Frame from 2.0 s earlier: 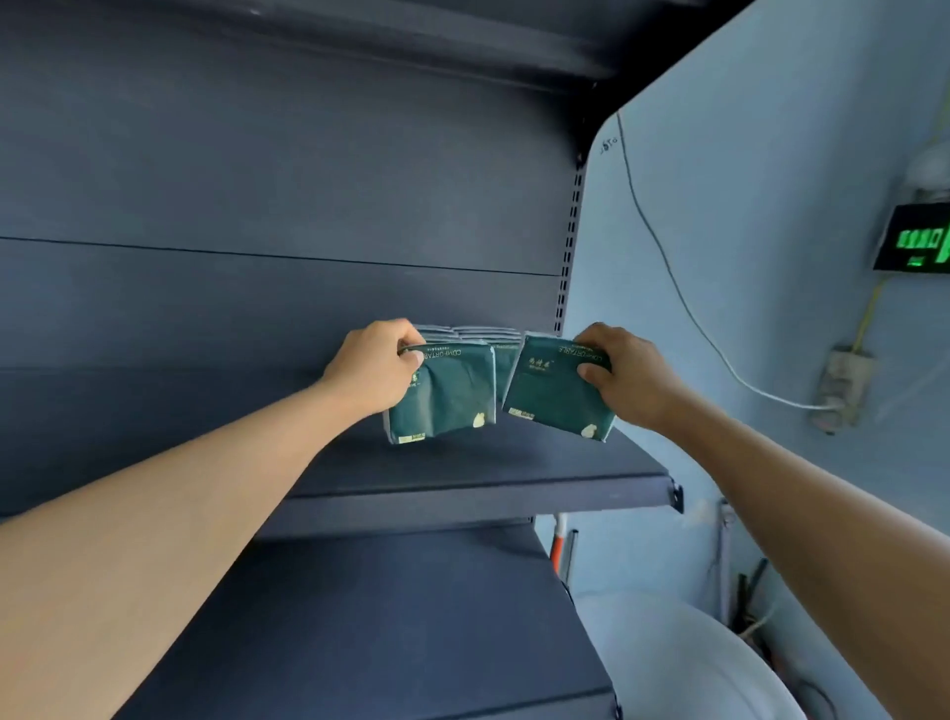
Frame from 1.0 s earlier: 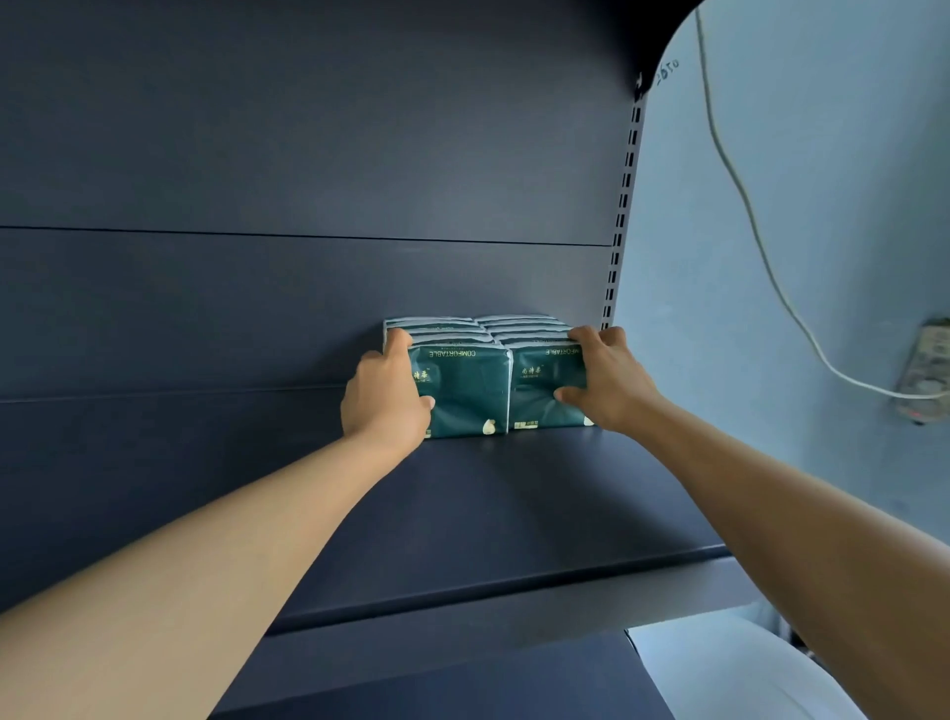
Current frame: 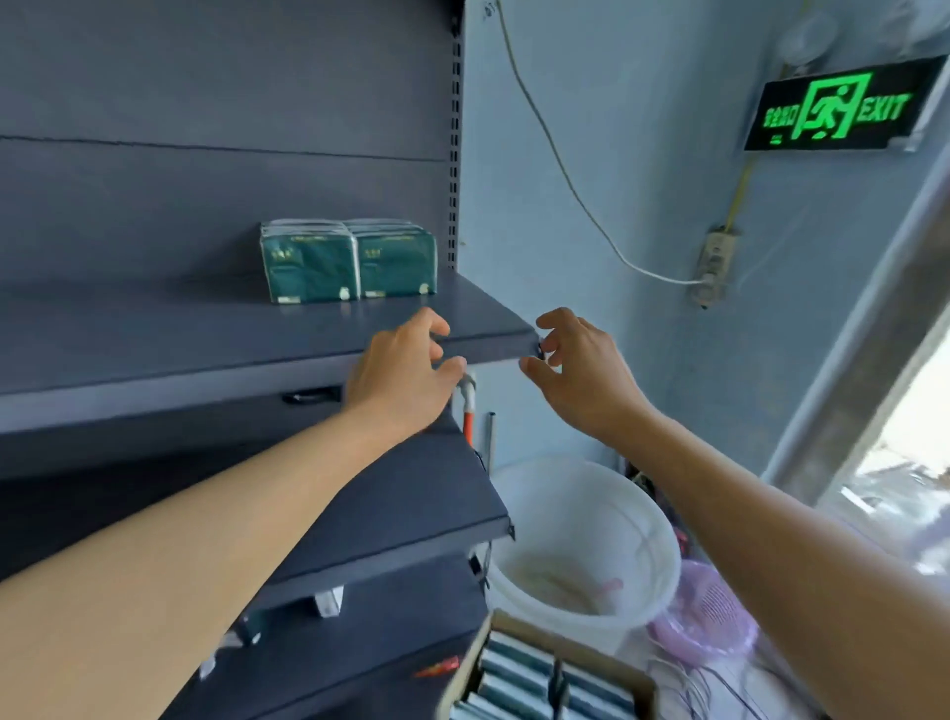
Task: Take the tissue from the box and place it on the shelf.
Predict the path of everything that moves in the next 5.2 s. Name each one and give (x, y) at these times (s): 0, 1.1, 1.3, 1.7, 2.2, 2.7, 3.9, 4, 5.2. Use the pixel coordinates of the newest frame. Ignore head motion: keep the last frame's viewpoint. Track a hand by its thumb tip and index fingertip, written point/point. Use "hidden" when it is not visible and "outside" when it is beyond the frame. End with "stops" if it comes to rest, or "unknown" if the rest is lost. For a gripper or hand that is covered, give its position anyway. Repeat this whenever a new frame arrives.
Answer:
green tissue pack: hidden outside outside outside (495, 677) (437, 556) (325, 280) (329, 281) (310, 283)
green tissue pack: hidden outside outside outside (592, 717) (578, 561) (413, 270) (411, 275) (403, 281)
left hand: (462, 354)/(447, 329) outside/(497, 693) outside/(494, 702) outside/(489, 692) (478, 660)/(485, 649) (403, 540)/(411, 546) (292, 246)/(297, 231) (293, 255)/(289, 230) (371, 299)/(351, 255)
right hand: (524, 353)/(539, 320) outside outside outside (608, 708)/(615, 675) (608, 543)/(607, 521) (417, 244)/(414, 236) (413, 252)/(409, 231) (454, 290)/(476, 235)

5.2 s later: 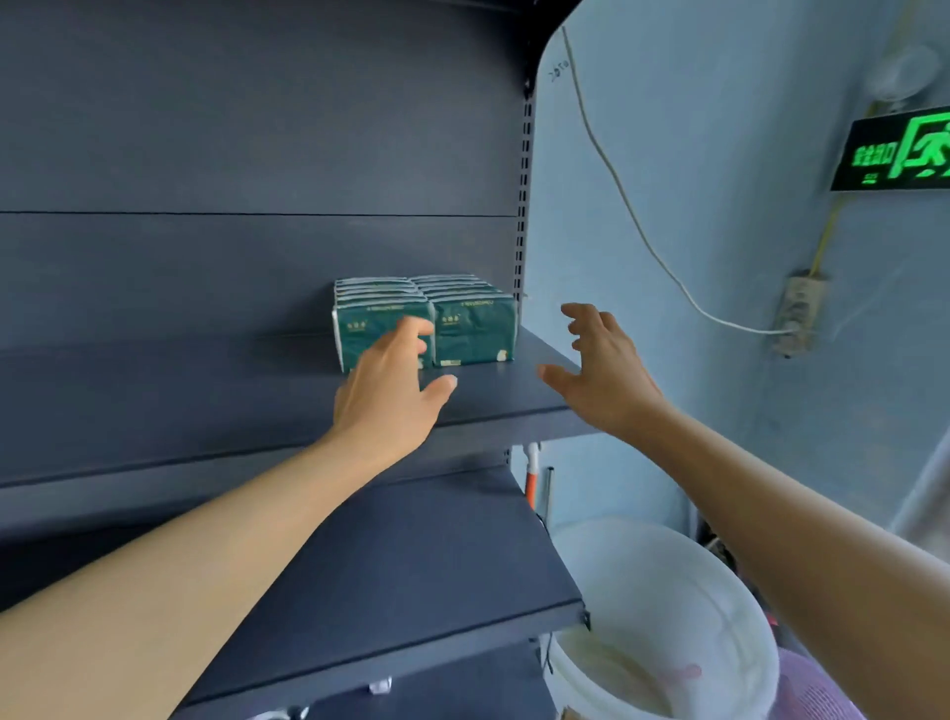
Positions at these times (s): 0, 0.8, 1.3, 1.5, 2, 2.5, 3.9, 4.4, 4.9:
green tissue pack: outside outside outside outside outside outside (384, 338) (390, 341) (392, 341)
green tissue pack: outside outside outside outside outside outside (494, 332) (472, 337) (472, 337)
left hand: (453, 375)/(432, 328) outside outside outside outside outside (371, 311)/(372, 303) (370, 351)/(348, 292) (370, 354)/(343, 299)
right hand: (539, 363)/(562, 303) outside outside outside outside outside (505, 308)/(499, 298) (481, 339)/(494, 277) (475, 339)/(496, 293)

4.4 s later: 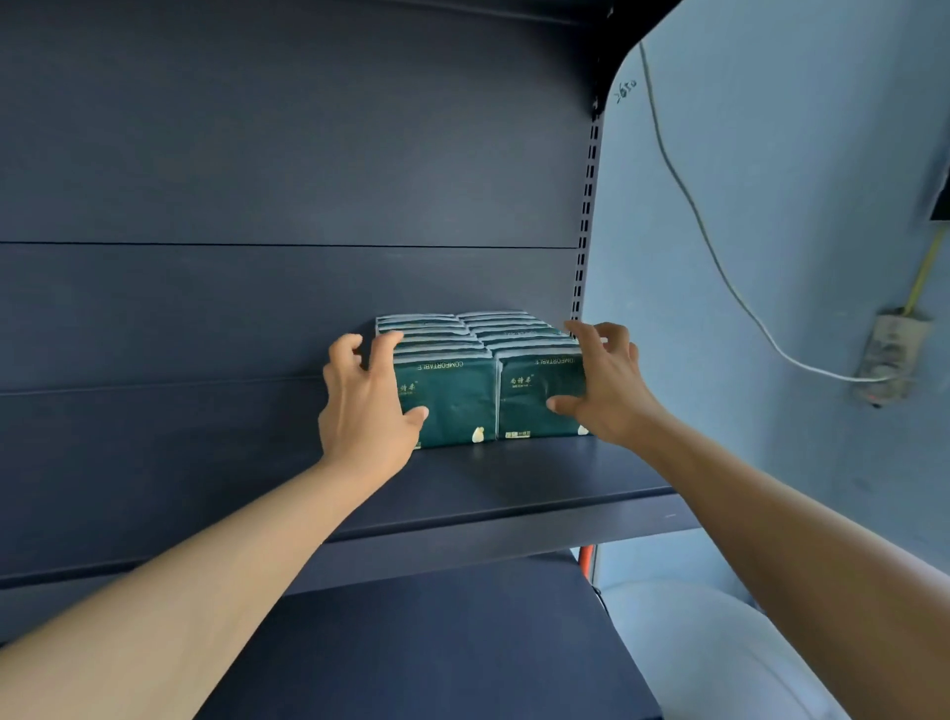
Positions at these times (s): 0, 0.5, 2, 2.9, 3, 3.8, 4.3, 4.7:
green tissue pack: outside outside outside outside outside outside outside (482, 526)
green tissue pack: outside outside outside outside outside outside outside (728, 525)
left hand: (420, 408)/(396, 338) (419, 410)/(390, 345) outside outside outside outside outside (452, 482)/(481, 462)
right hand: (550, 395)/(566, 321) (541, 394)/(565, 339) outside outside outside outside outside (759, 492)/(751, 449)

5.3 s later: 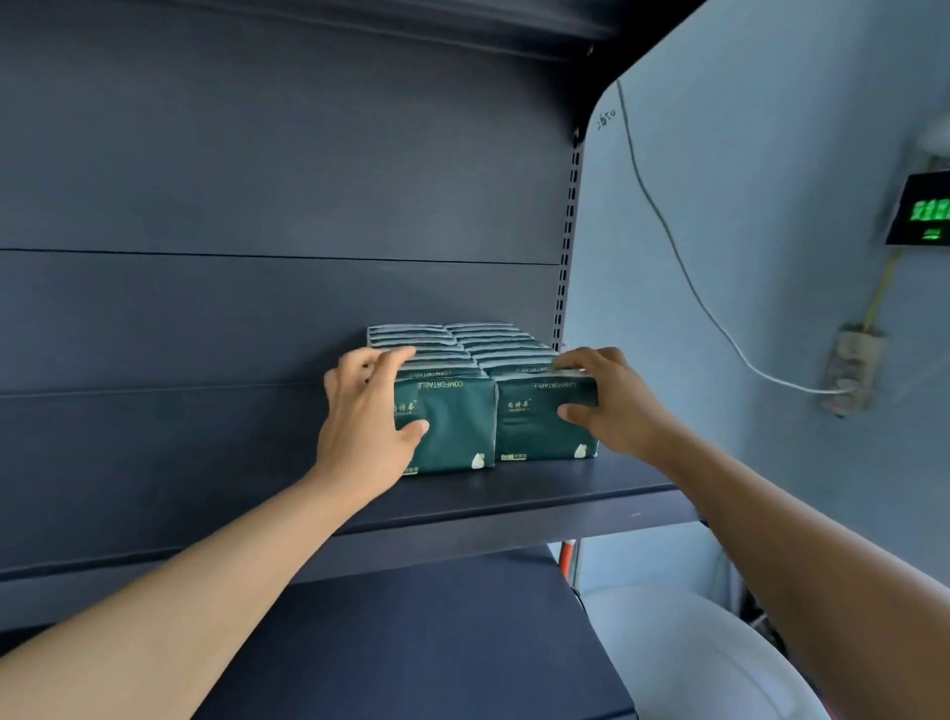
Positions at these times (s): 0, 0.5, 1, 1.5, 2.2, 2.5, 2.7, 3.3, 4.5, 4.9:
left hand: (420, 419)/(412, 349) (413, 434)/(384, 368) (421, 434)/(367, 353) (528, 552)/(508, 480) outside outside outside outside outside outside
right hand: (561, 408)/(552, 362) (536, 413)/(553, 356) (546, 418)/(570, 341) (644, 569)/(653, 468) outside outside outside outside outside outside

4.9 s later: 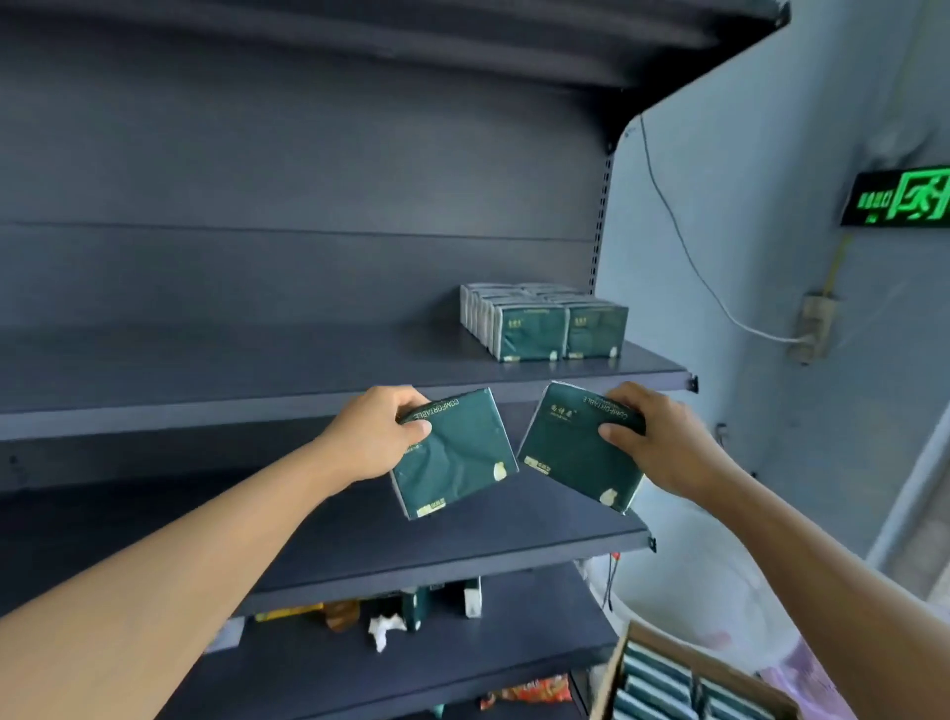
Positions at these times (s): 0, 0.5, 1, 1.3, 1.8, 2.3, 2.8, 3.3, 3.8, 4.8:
green tissue pack: (453, 453) (381, 343) (368, 315) (364, 300) (356, 300) (374, 305) (435, 308) stops
green tissue pack: (583, 445) (498, 339) (441, 284) (431, 287) (431, 304) (428, 301) (437, 283) stops
left hand: (423, 423)/(436, 420) (361, 317)/(371, 313) (349, 296)/(358, 293) (350, 285)/(358, 282) (344, 288)/(353, 286) (363, 292)/(370, 289) (425, 295)/(427, 284) (426, 320)/(420, 287) (428, 313)/(404, 276) (476, 317)/(475, 304)
right hand: (604, 422)/(598, 405) (515, 318)/(515, 305) (451, 270)/(453, 263) (438, 274)/(439, 267) (440, 301)/(439, 277) (454, 291)/(447, 269) (484, 280)/(487, 268) (494, 283)/(490, 282) (487, 278)/(490, 274) (532, 308)/(539, 287)

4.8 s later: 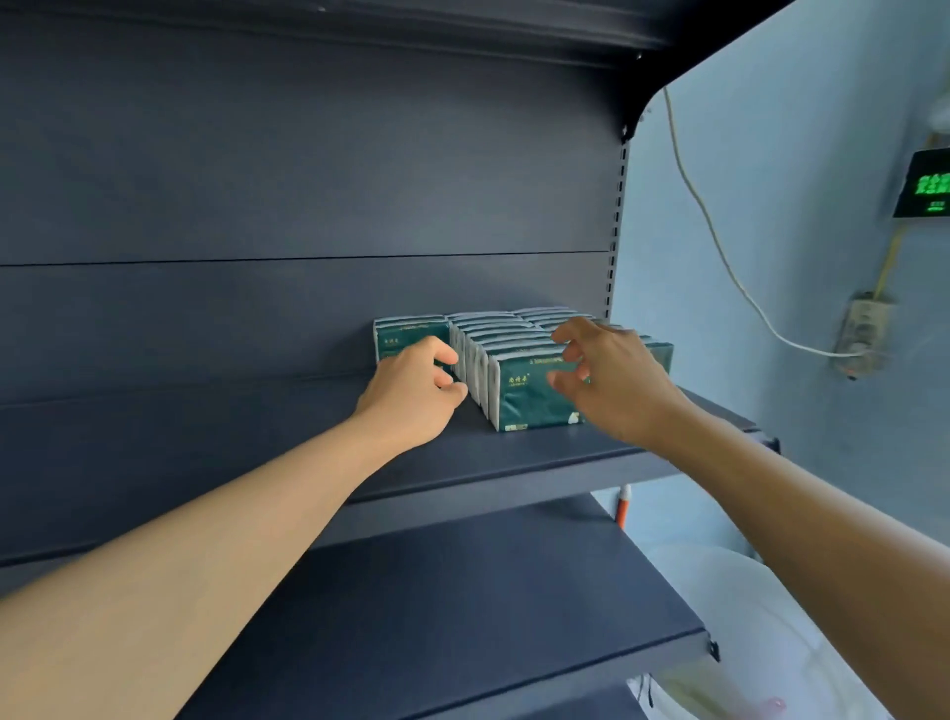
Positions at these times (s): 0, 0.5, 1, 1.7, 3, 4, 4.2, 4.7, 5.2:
green tissue pack: hidden outside outside outside outside (293, 385) (272, 361) (276, 365) (291, 368)
green tissue pack: hidden outside outside outside outside (445, 344) (403, 332) (411, 355) (412, 355)
left hand: (459, 382)/(458, 359) (622, 691)/(631, 664) outside outside outside (260, 352)/(282, 344) (249, 330)/(267, 325) (252, 342)/(268, 335) (262, 346)/(278, 338)
right hand: (544, 365)/(550, 330) outside/(725, 651) outside outside outside (462, 316)/(470, 310) (415, 308)/(423, 297) (425, 334)/(420, 316) (434, 342)/(422, 312)

